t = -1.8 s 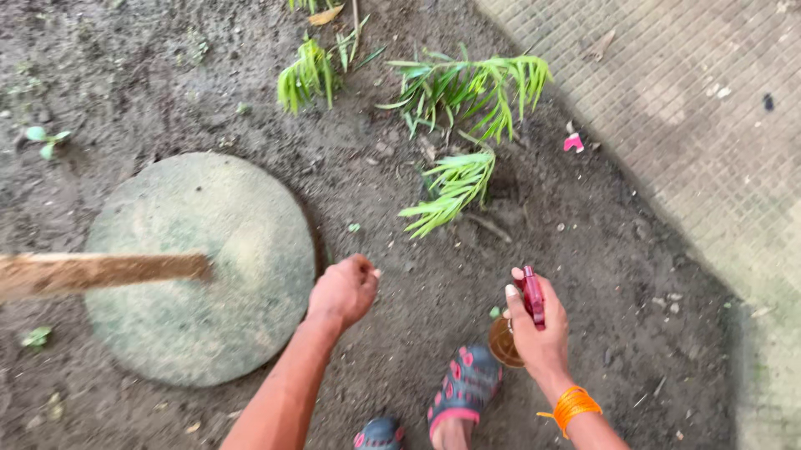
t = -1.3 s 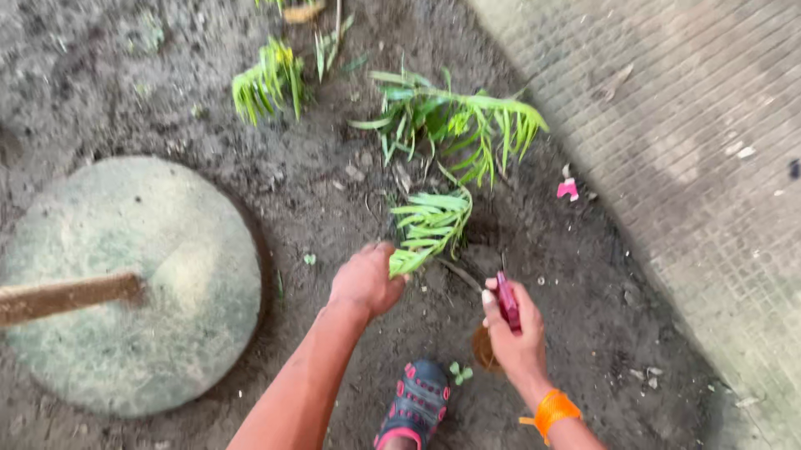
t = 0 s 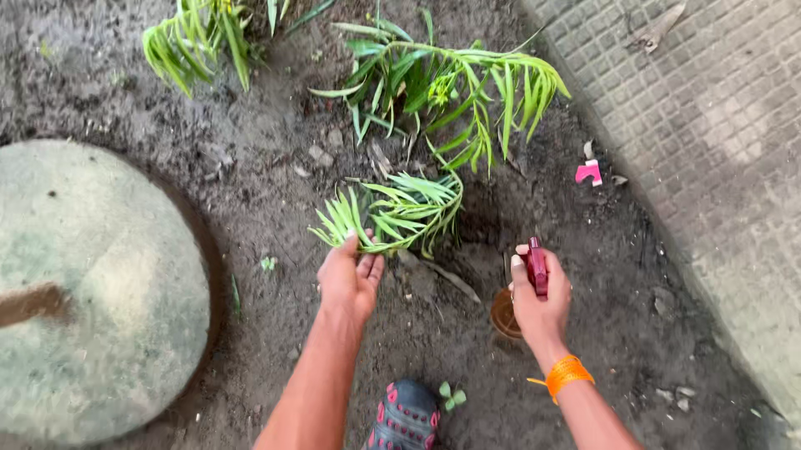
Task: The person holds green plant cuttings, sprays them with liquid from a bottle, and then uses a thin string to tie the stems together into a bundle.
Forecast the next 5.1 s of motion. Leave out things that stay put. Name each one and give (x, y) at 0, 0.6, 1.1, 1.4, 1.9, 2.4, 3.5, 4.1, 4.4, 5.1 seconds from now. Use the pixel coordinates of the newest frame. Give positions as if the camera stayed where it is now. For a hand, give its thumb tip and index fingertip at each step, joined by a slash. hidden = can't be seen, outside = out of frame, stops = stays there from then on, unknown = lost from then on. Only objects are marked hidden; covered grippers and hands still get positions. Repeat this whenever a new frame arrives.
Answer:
amber spray bottle with red trigger: (518, 297) (477, 330) (482, 339) (487, 338) (438, 334) (410, 363) (409, 426) (382, 441) (384, 436) (394, 429)
bunch of narrow green leaves: (394, 215) (391, 188) (385, 207) (383, 216) (393, 206) (380, 231) (370, 294) (360, 307) (356, 311) (358, 325)
left hand: (351, 234)/(356, 232) (359, 206)/(365, 200) (367, 212)/(373, 209) (324, 233)/(334, 235) (353, 262)/(356, 251) (350, 293)/(345, 278) (335, 348)/(342, 332) (312, 343)/(340, 334) (300, 340)/(339, 326) (306, 345)/(333, 327)
right hand: (515, 266)/(519, 260) (459, 277)/(462, 284) (471, 285)/(475, 289) (474, 292)/(477, 300) (423, 300)/(431, 308) (400, 325)/(399, 332) (362, 392)/(378, 393) (334, 417)/(341, 404) (333, 410)/(342, 399) (343, 399)/(356, 392)

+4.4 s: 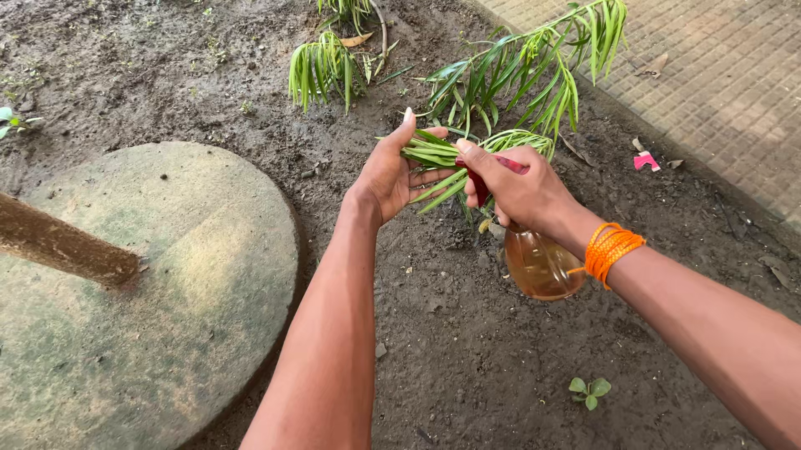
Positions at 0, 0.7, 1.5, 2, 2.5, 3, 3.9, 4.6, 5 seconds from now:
amber spray bottle with red trigger: (533, 240) (543, 242) (531, 251) (523, 242) (511, 247) (514, 242) (526, 242) (628, 179) (742, 101)
bunch of narrow green leaves: (453, 160) (460, 159) (458, 155) (449, 156) (450, 155) (448, 159) (454, 155) (515, 115) (515, 115)
left hand: (408, 114)/(446, 133) (415, 123)/(438, 134) (419, 151)/(425, 134) (415, 148)/(419, 137) (400, 129)/(420, 143) (403, 133)/(416, 139) (407, 138)/(409, 135) (417, 127)/(387, 144) (476, 127)/(474, 166)
right hand: (466, 146)/(462, 187) (475, 145)/(479, 189) (464, 157)/(475, 203) (454, 151)/(469, 200) (441, 154)/(455, 203) (453, 144)/(464, 195) (471, 156)/(476, 200) (575, 67)/(551, 126) (600, 26)/(605, 90)

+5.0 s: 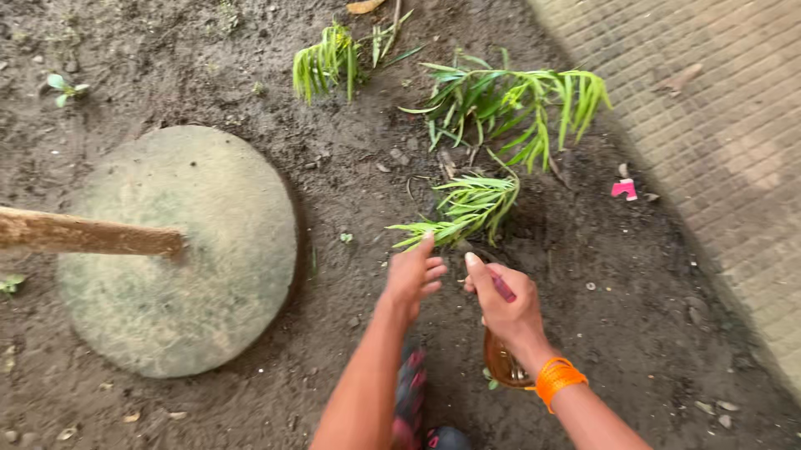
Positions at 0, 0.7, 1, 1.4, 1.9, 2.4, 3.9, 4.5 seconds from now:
amber spray bottle with red trigger: (506, 340) (511, 284) (510, 281) (497, 283) (478, 302) (458, 288) (454, 313) (453, 316)
bunch of narrow green leaves: (466, 210) (467, 184) (474, 171) (469, 173) (465, 204) (453, 203) (445, 210) (442, 211)
left hand: (422, 236)/(427, 244) (407, 218)/(380, 207) (441, 223)/(434, 197) (452, 209)/(444, 201) (440, 222)/(437, 209) (441, 219)/(447, 219) (429, 211)/(440, 221) (420, 208)/(434, 220)
right hand: (469, 260)/(467, 290) (492, 221)/(488, 244) (497, 216)/(488, 240) (494, 218)/(485, 242) (483, 237)/(471, 258) (457, 233)/(452, 244) (430, 263)/(433, 277) (423, 266)/(431, 283)

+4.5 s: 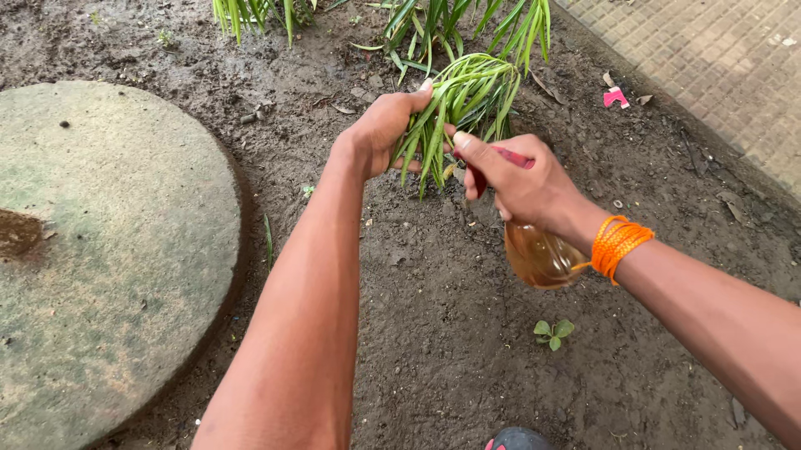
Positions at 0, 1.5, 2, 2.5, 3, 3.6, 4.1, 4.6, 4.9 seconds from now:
bunch of narrow green leaves: (456, 103) (445, 107) (440, 108) (441, 109) (444, 108) (447, 110) (455, 107) stops
left hand: (425, 89)/(447, 114) (416, 86)/(432, 109) (413, 87)/(426, 102) (416, 108)/(418, 106) (413, 108)/(419, 105) (408, 104)/(415, 106) (402, 132)/(411, 108) (399, 119)/(401, 115) (391, 129)/(402, 112)
right hand: (463, 142)/(473, 193) (469, 117)/(472, 167) (464, 129)/(471, 184) (460, 129)/(468, 179) (464, 125)/(470, 179) (448, 136)/(463, 188) stops

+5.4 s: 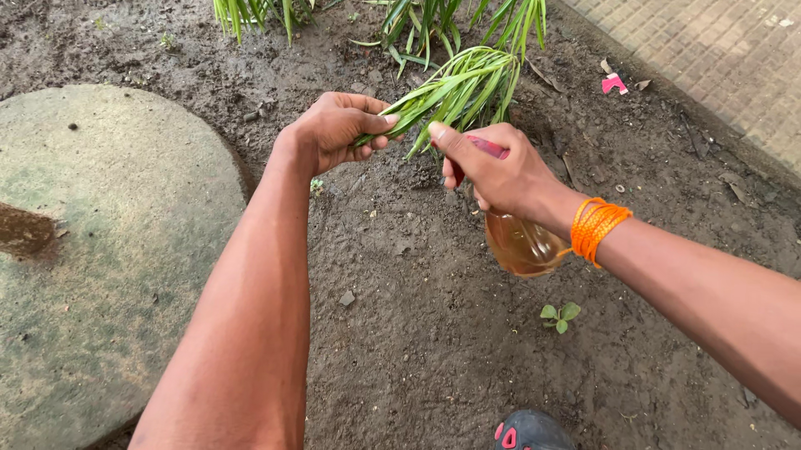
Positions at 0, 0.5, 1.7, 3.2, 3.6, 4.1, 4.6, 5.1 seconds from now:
amber spray bottle with red trigger: (517, 221) (535, 213) (549, 202) (544, 222) (540, 221) (533, 225) (527, 230) (520, 227)
left hand: (393, 122)/(394, 120) (388, 112)/(391, 113) (415, 77)/(402, 95) (436, 129)/(433, 105) (420, 148)/(438, 118) (420, 147)/(429, 130) (413, 159)/(422, 142) (409, 154)/(415, 146)
right hand: (436, 131)/(456, 185) (447, 124)/(474, 177) (502, 90)/(501, 147) (478, 127)/(478, 172) (468, 127)/(470, 173) (453, 135)/(461, 181) (460, 135)/(453, 176) (448, 134)/(441, 171)

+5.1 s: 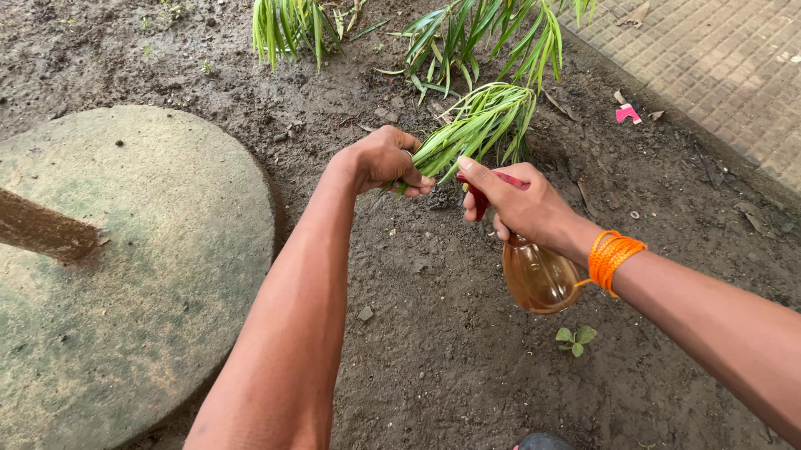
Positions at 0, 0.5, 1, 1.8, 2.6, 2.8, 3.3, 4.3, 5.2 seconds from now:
left hand: (428, 180)/(433, 172) (425, 178)/(435, 171) (416, 169)/(433, 162) (415, 151)/(431, 166) (413, 151)/(430, 162) (413, 151)/(430, 162) (433, 134)/(439, 153) (436, 154)/(436, 150) (436, 157)/(427, 149)
right hand: (466, 163)/(458, 196) (464, 163)/(465, 205) (457, 168)/(477, 222) (446, 173)/(464, 224) (467, 162)/(472, 210) (469, 163)/(474, 213) (475, 155)/(479, 204) (493, 143)/(492, 191) (484, 144)/(484, 196)

